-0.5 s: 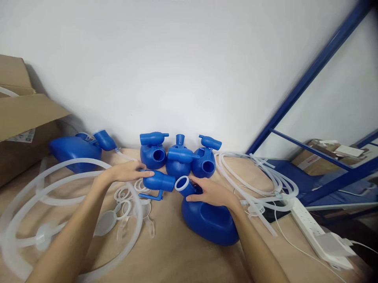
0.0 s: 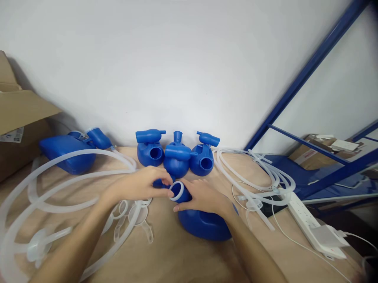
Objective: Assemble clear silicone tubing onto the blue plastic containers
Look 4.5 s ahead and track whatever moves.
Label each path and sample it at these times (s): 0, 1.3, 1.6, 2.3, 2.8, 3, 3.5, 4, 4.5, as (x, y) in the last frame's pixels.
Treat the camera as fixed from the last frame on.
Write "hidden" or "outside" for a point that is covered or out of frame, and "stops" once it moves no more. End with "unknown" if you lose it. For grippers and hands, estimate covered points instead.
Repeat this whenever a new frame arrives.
blue funnel cup with hook: (161, 183) (161, 183) (155, 178) (154, 173) (176, 166) (189, 157) (194, 156) (184, 167) (189, 164)
long clear silicone tube: (83, 153) hidden (74, 154) (79, 144) (85, 140) (60, 135) (80, 147) (77, 155) (86, 155)

